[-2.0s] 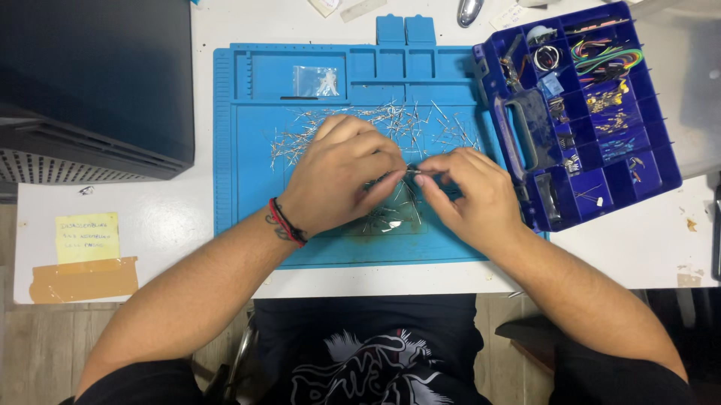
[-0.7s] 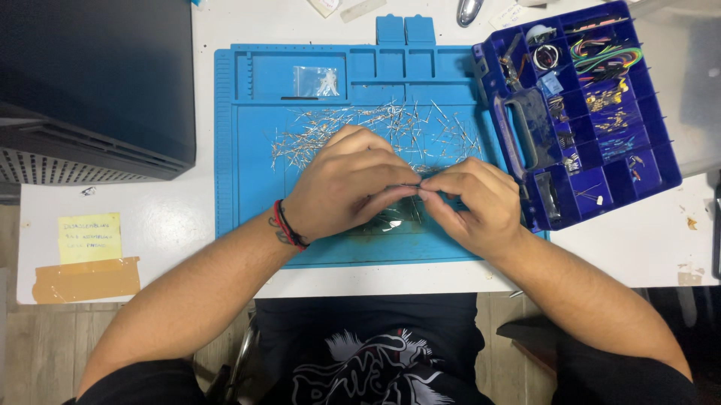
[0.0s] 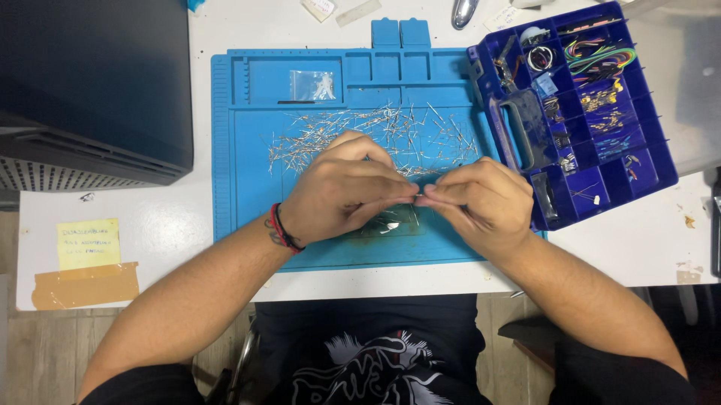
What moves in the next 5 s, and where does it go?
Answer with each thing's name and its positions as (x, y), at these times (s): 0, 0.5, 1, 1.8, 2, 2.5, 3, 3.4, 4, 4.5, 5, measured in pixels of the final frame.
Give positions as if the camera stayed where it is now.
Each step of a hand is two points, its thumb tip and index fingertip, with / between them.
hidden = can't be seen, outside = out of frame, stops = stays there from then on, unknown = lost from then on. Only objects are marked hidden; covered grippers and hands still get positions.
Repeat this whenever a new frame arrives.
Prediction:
small resistor with wire leads: (419, 195) (618, 113) hidden hidden hidden hidden hidden hidden hidden hidden hidden
small resistor with wire leads: hidden hidden hidden (416, 170) (413, 169) (409, 169) (414, 181) (414, 186) (415, 190) (416, 191) (604, 128)
left hand: (410, 198)/(418, 195) (407, 196)/(409, 174) (405, 188)/(404, 171) (397, 173)/(403, 156) (406, 190)/(408, 159) (399, 170)/(393, 171) (407, 186)/(406, 178) (406, 186)/(404, 181) (406, 190)/(406, 190) (407, 189)/(407, 189) (400, 167)/(392, 170)
right hand: (419, 186)/(428, 194) (632, 104)/(635, 105) (659, 77)/(672, 62) (424, 166)/(427, 168) (423, 167)/(427, 169) (424, 171)/(426, 169) (421, 180)/(421, 182) (422, 185)/(422, 185) (424, 180)/(426, 188) (423, 187)/(424, 190) (630, 113)/(635, 115)

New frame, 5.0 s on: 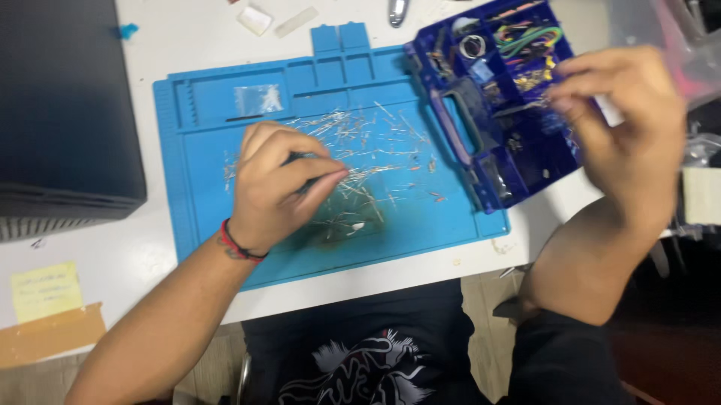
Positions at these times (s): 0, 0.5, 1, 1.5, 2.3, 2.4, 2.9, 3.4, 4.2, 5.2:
small resistor with wire leads: hidden hidden hidden (353, 154) (353, 163) (354, 164) (578, 72) hidden hidden hidden
left hand: (347, 168)/(340, 172) (337, 158)/(339, 159) (315, 146)/(320, 149) (342, 165)/(339, 151) (343, 168)/(343, 163) (346, 171)/(344, 164) (345, 160)/(335, 156) (279, 141)/(301, 117) (292, 142)/(304, 135) (313, 148)/(310, 151)
right hand: (554, 87)/(558, 89) (579, 71)/(591, 37) (357, 181)/(353, 167) (364, 152)/(361, 153) (363, 158)/(360, 161) (363, 160)/(362, 161) (609, 66)/(608, 65) (490, 104)/(487, 80) (347, 137)/(354, 138) (336, 153)/(334, 131)

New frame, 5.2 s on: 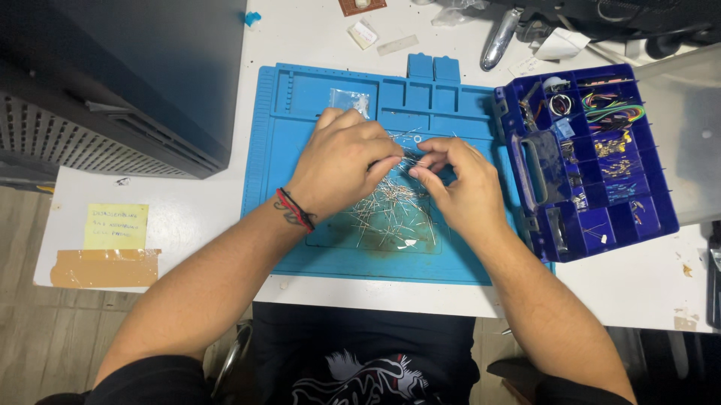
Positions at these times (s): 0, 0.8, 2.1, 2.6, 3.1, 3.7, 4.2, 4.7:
small resistor with wire leads: hidden hidden (419, 158) (409, 166) (580, 163) hidden hidden hidden
small resistor with wire leads: hidden hidden (415, 159) (411, 152) (400, 134) (410, 153) (418, 160) (429, 179)
left hand: (397, 160)/(393, 161) (386, 149)/(379, 157) (411, 161)/(417, 159) (407, 162)/(406, 155) (396, 143)/(385, 145) (405, 161)/(396, 160) (410, 163)/(403, 168) (421, 176)/(421, 181)
right hand: (413, 170)/(419, 149) (422, 166)/(421, 162) (419, 160)/(419, 151) (410, 175)/(424, 132) (598, 167)/(592, 163) (609, 194)/(611, 184) (420, 177)/(421, 175) (434, 182)/(437, 181)

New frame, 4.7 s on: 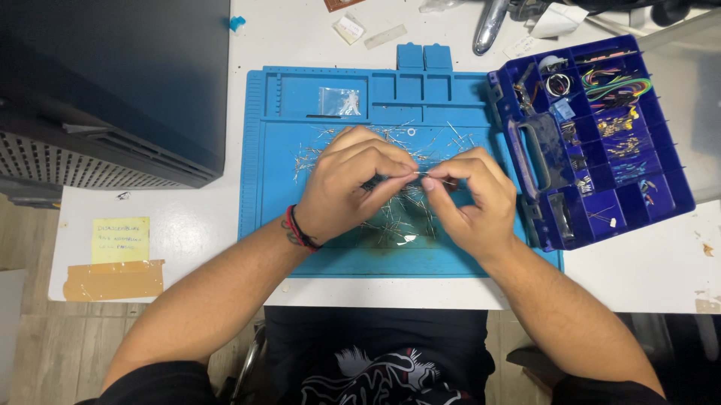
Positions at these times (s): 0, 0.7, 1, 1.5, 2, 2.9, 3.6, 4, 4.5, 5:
small resistor with wire leads: (421, 173) (429, 184) (429, 177) (547, 148) hidden hidden hidden hidden hidden hidden
left hand: (412, 171)/(412, 177) (422, 186)/(414, 190) (419, 187)/(410, 183) (408, 163)/(393, 163) (422, 175)/(416, 171) (425, 200)/(429, 200) (428, 203)/(433, 197) (429, 205)/(433, 204) (428, 208)/(428, 207) (430, 208)/(434, 203)
right hand: (428, 176)/(431, 175) (423, 186)/(432, 187) (424, 185)/(432, 186) (556, 149)/(560, 152) (658, 134)/(675, 103) (437, 202)/(440, 202) (447, 200)/(446, 202) (441, 202)/(448, 202) (440, 203)/(446, 205) (446, 203)/(450, 203)

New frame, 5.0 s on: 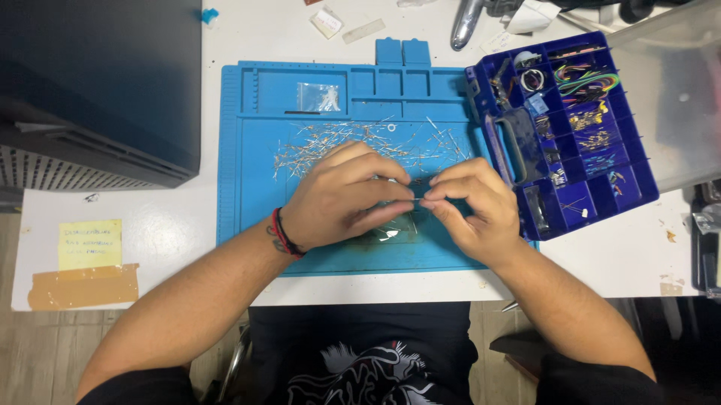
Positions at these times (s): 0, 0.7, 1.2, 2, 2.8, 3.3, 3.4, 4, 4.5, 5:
small resistor with wire leads: hidden hidden hidden (398, 169) (403, 173) (411, 183) (412, 189) (414, 202) stops
left hand: (407, 202)/(410, 197) (384, 168)/(406, 167) (346, 146)/(386, 144) (389, 173)/(391, 168) (395, 175)/(398, 173) (405, 186)/(412, 184) (406, 191)/(413, 189) (409, 204)/(417, 199) stops
right hand: (423, 197)/(427, 197) (638, 107)/(639, 75) (399, 198)/(396, 174) (405, 173)/(405, 173) (405, 176)/(407, 174) (411, 184)/(411, 182) (411, 187)/(413, 189) (412, 199)/(417, 203) (410, 200)/(417, 203) (415, 195)/(418, 196)

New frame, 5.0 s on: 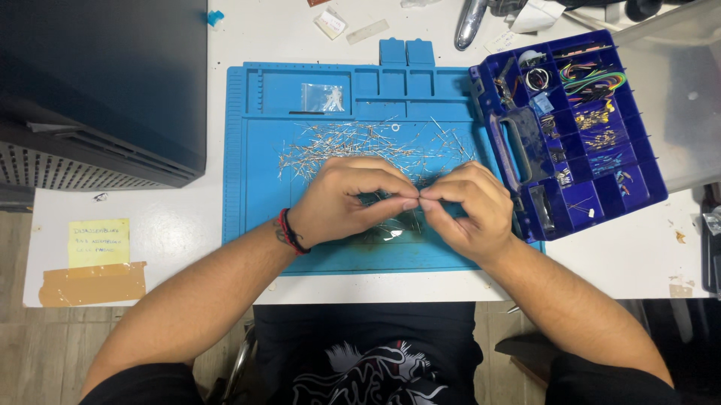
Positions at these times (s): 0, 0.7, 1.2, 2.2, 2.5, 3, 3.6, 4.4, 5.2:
small resistor with wire leads: (419, 198) (416, 198) (415, 205) (591, 115) (600, 111) hidden hidden hidden hidden
left hand: (413, 201)/(423, 199) (411, 199)/(420, 199) (409, 208)/(415, 209) (407, 191)/(410, 185) (411, 195)/(410, 187) (408, 190)/(398, 194) (404, 195)/(410, 164) (396, 167)/(403, 160) (410, 190)/(416, 185)
right hand: (419, 194)/(422, 195) (416, 194)/(419, 197) (417, 201)/(420, 203) (601, 107)/(609, 113) (609, 112)/(604, 100) (446, 187)/(448, 172) (427, 178)/(434, 180) (414, 187)/(419, 159) (418, 187)/(419, 187)

